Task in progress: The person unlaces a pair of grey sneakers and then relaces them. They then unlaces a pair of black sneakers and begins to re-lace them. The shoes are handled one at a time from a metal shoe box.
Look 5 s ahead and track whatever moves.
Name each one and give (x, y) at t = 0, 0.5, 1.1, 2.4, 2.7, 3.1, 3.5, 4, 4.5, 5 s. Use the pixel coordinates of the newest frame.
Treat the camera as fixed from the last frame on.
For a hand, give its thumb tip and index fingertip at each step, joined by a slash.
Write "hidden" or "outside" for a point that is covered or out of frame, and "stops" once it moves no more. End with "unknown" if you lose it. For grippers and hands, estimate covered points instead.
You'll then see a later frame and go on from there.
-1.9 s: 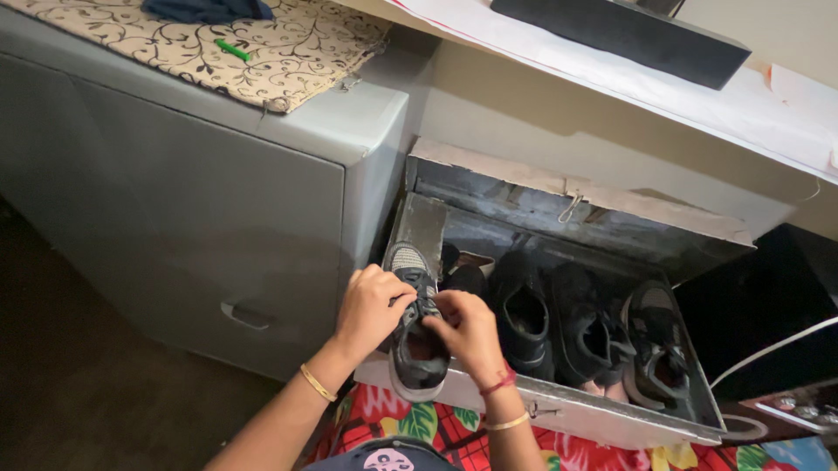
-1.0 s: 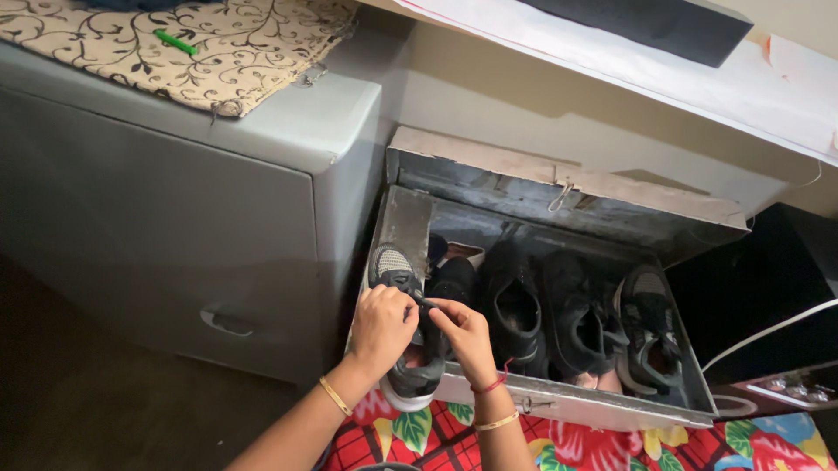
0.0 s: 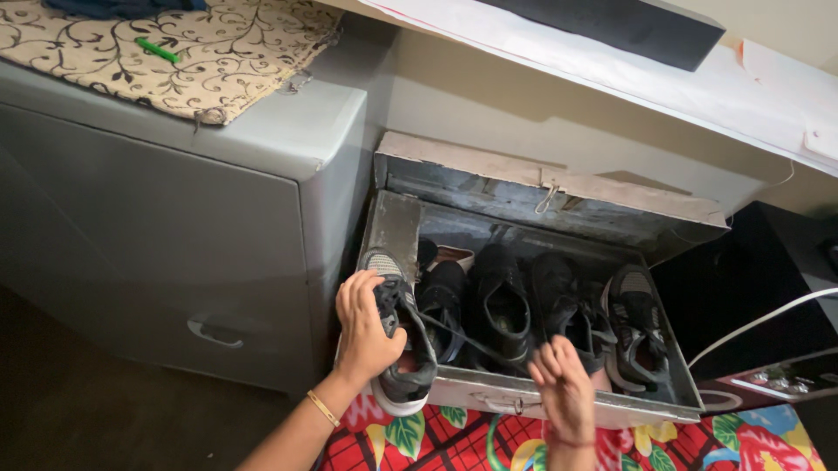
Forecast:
left hand: (396, 325)/(380, 277) (387, 328)/(399, 302) (390, 330)/(398, 305) (397, 327)/(377, 309) (385, 321)/(376, 308) (371, 321)/(370, 306) (376, 320)/(374, 307) (371, 300)/(370, 299) (247, 296)/(251, 302) (272, 322)/(275, 328)
right hand: (560, 348)/(556, 352) (488, 393)/(484, 395) (427, 323)/(427, 319) (519, 310)/(516, 282) (402, 316)/(401, 316) (387, 318)/(387, 321) (387, 315)/(387, 319) (391, 328)/(397, 300) (406, 330)/(427, 286) (411, 327)/(418, 311)

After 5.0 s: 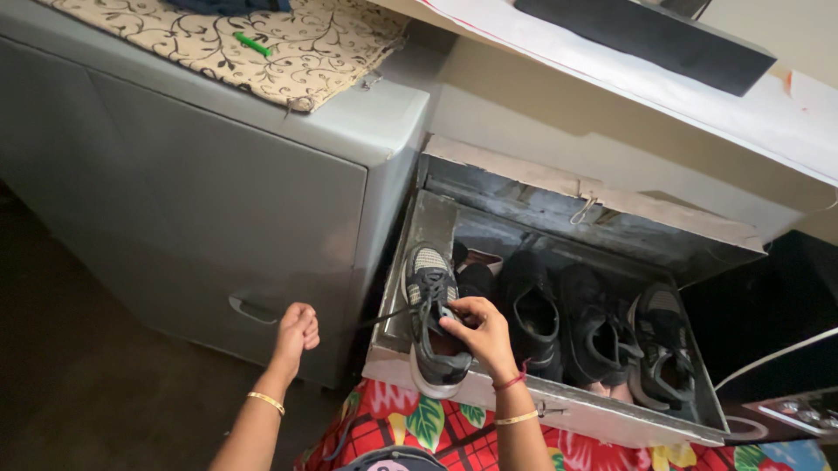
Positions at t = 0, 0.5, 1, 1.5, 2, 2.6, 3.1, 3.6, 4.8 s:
left hand: (310, 306)/(312, 312) (312, 312)/(314, 318) (381, 295)/(385, 290) (454, 309)/(449, 307) (458, 307)/(451, 307) (444, 316)/(431, 273) (439, 316)/(431, 275) (435, 320)/(455, 315) (435, 318)/(428, 299)
right hand: (446, 321)/(453, 306) (468, 306)/(474, 309) (450, 316)/(457, 306) (467, 306)/(460, 304) (466, 304)/(456, 304) (512, 306)/(501, 305) (596, 348)/(591, 348) (495, 323)/(489, 326) (625, 317)/(621, 299)

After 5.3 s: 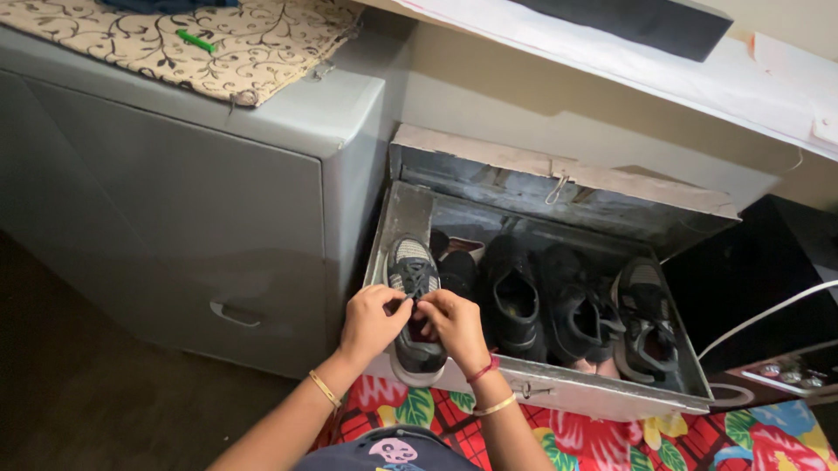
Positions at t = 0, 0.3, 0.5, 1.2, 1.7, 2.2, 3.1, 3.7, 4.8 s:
left hand: (408, 302)/(401, 296) (406, 302)/(400, 295) (408, 305)/(401, 296) (408, 294)/(405, 290) (404, 284)/(403, 282) (332, 255)/(335, 257) (324, 326)/(310, 334) (316, 323)/(305, 330) (437, 264)/(421, 239)
right hand: (422, 304)/(420, 307) (413, 306)/(415, 311) (415, 303)/(416, 309) (414, 303)/(428, 291) (415, 316)/(427, 278) (428, 319)/(439, 292) (435, 321)/(439, 307) (452, 304)/(456, 301) (449, 261)/(445, 275)

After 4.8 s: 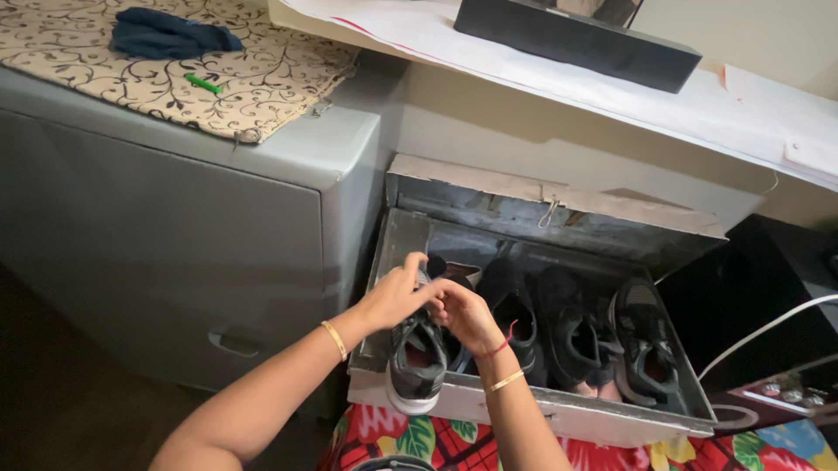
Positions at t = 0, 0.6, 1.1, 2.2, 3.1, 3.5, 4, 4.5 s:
left hand: (434, 288)/(419, 263) (425, 290)/(419, 295) (425, 291)/(423, 298) (418, 293)/(404, 305) (426, 278)/(437, 275) (412, 265)/(417, 282) (450, 249)/(445, 252) (431, 322)/(439, 289)
right hand: (446, 284)/(442, 299) (416, 308)/(421, 299) (426, 308)/(429, 301) (499, 277)/(490, 295) (432, 308)/(423, 309) (438, 301)/(435, 315) (420, 309)/(427, 323) (436, 303)/(427, 312)

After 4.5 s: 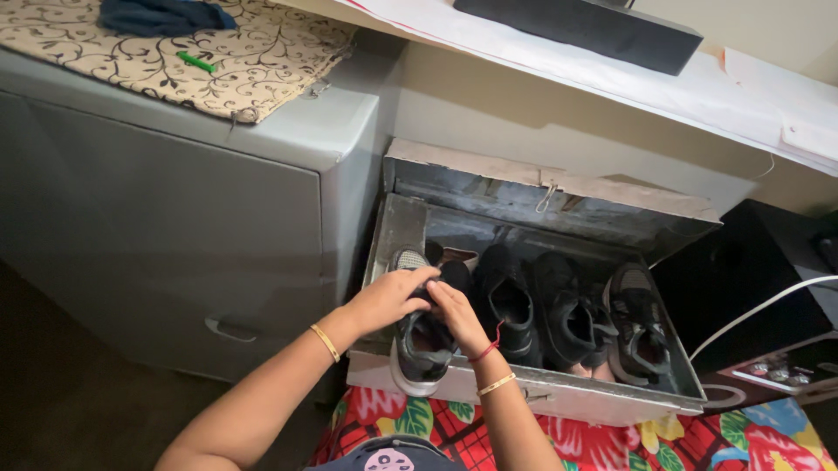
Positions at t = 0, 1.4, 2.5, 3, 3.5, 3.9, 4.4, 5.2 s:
grey sneaker with white sole: (419, 324) (409, 319) (407, 300) (452, 275) (474, 344) (456, 384) (580, 415) (580, 415)
black lace-up sneaker: (563, 311) (563, 311) (563, 311) (563, 311) (563, 311) (563, 311) (438, 281) (384, 286)
left hand: (428, 305)/(435, 272) (405, 282)/(404, 277) (407, 331)/(388, 279) (435, 341)/(418, 285) (452, 389)/(459, 350) (452, 375)/(465, 360) (407, 308)/(416, 302) (377, 270)/(376, 267)
right hand: (433, 286)/(424, 296) (436, 310)/(438, 304) (430, 330)/(437, 309) (469, 337)/(486, 298) (474, 366)/(495, 350) (492, 350)/(502, 336) (433, 323)/(450, 308) (387, 341)/(399, 337)

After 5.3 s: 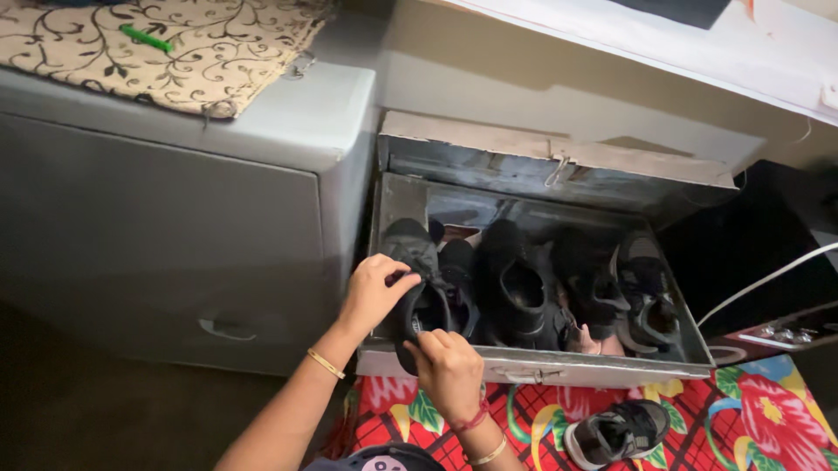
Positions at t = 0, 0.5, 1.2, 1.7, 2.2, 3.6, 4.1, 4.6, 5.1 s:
black lace-up sneaker: (418, 293) (421, 296) (447, 308) (471, 328) (485, 351) (506, 363) (491, 381) (464, 351) (444, 353)
left hand: (412, 274)/(405, 269) (427, 294)/(416, 263) (421, 303)/(420, 270) (414, 265)/(411, 262) (426, 281)/(424, 282) (374, 253)/(376, 262) (357, 240)/(379, 254) (430, 283)/(427, 275) (428, 287)/(425, 285)
right hand: (406, 342)/(419, 341) (444, 263)/(440, 275) (449, 248)/(445, 253) (438, 282)/(438, 277) (433, 284)/(436, 278) (439, 293)/(441, 276) (461, 269)/(452, 273) (497, 284)/(498, 259) (435, 295)/(439, 287)

